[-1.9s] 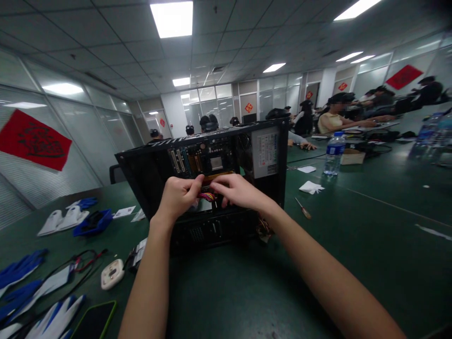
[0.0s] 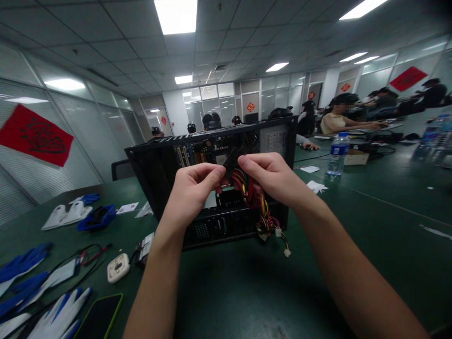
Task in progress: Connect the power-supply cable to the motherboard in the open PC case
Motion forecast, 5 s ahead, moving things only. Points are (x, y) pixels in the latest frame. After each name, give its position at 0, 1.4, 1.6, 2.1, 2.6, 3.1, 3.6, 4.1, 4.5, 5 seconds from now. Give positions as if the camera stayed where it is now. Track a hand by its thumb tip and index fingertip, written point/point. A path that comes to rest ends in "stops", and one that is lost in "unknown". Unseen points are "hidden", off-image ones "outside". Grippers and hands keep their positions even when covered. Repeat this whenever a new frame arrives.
multicolored power-supply cable bundle with black connector: (240, 179) (245, 174) (245, 174) (241, 176) (240, 176) (239, 177) (240, 177) (241, 178) (238, 176) (233, 161)
left hand: (230, 169)/(230, 174) (241, 171)/(239, 171) (241, 170)/(240, 172) (236, 168)/(237, 169) (235, 168)/(235, 168) (235, 168)/(235, 167) (235, 167)/(236, 171) (235, 167)/(236, 170) (234, 165)/(240, 182) (232, 170)/(242, 169)
right hand: (236, 158)/(246, 183) (244, 149)/(241, 176) (244, 150)/(242, 175) (242, 151)/(242, 175) (241, 152)/(243, 176) (241, 152)/(241, 176) (242, 154)/(241, 176) (242, 154)/(241, 176) (242, 153)/(241, 171) (229, 165)/(228, 163)

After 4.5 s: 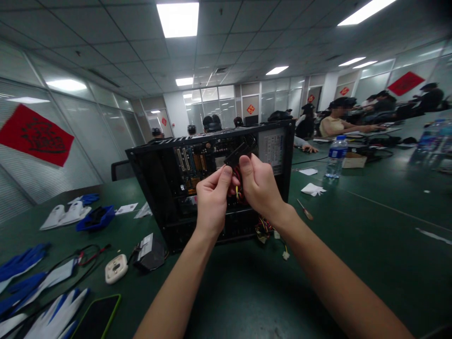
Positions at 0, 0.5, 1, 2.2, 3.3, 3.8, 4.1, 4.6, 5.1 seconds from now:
multicolored power-supply cable bundle with black connector: (237, 178) (232, 163) (230, 162) (223, 200) stops
left hand: (233, 167)/(238, 184) (231, 172)/(240, 171) (234, 171)/(239, 163) (217, 191)/(216, 199) (221, 192)/(220, 198) (222, 193)/(221, 201) (221, 194)/(222, 201) (219, 194)/(220, 197) (218, 189)/(218, 193)
right hand: (241, 156)/(239, 173) (228, 167)/(227, 165) (226, 163)/(231, 175) (224, 183)/(228, 192) (228, 189)/(228, 195) (223, 190)/(221, 193) unknown

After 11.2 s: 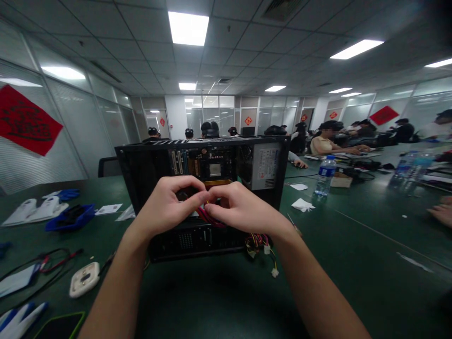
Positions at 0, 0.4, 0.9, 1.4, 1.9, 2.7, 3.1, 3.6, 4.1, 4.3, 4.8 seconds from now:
multicolored power-supply cable bundle with black connector: (207, 212) (209, 197) (213, 195) (213, 198) (224, 197) (223, 198) (222, 199) (221, 200) (215, 190) (213, 186) (220, 188)
left hand: (210, 196)/(205, 198) (205, 200)/(210, 179) (211, 196)/(215, 177) (210, 196)/(214, 186) (217, 193)/(219, 185) (217, 190)/(216, 176) (217, 189)/(216, 177) (217, 188)/(216, 179) (210, 179)/(206, 172) (207, 175)/(202, 168) (214, 175)/(208, 167)
right hand: (207, 208)/(205, 215) (216, 195)/(211, 202) (216, 197)/(212, 206) (211, 193)/(211, 207) (217, 176)/(221, 184) (213, 179)/(216, 184) (211, 179)/(216, 185) (211, 179)/(214, 189) (206, 184)/(210, 193) (204, 187)/(209, 198) (209, 183)/(211, 195)

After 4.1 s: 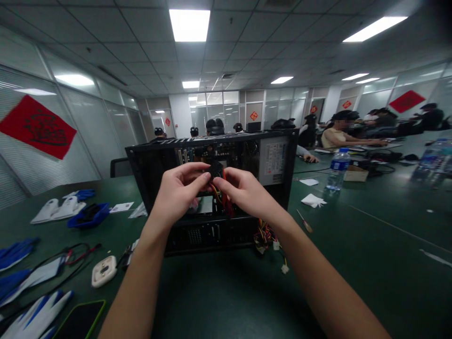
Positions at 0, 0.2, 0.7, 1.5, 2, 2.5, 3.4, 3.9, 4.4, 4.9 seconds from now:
multicolored power-supply cable bundle with black connector: (221, 186) (219, 182) (226, 184) (231, 183) (240, 184) (241, 187) (221, 202) stops
left hand: (216, 176)/(212, 169) (213, 172)/(207, 164) (220, 172)/(213, 163) (221, 171)/(217, 164) (234, 186)/(236, 187) (236, 183)/(235, 190) (218, 195)/(217, 202) stops
right hand: (212, 180)/(217, 189) (211, 183)/(216, 195) (215, 179)/(217, 191) (216, 179)/(219, 185) (226, 169)/(232, 182) (233, 163)/(234, 180) (223, 186)/(226, 194) (224, 191)/(227, 197) stops

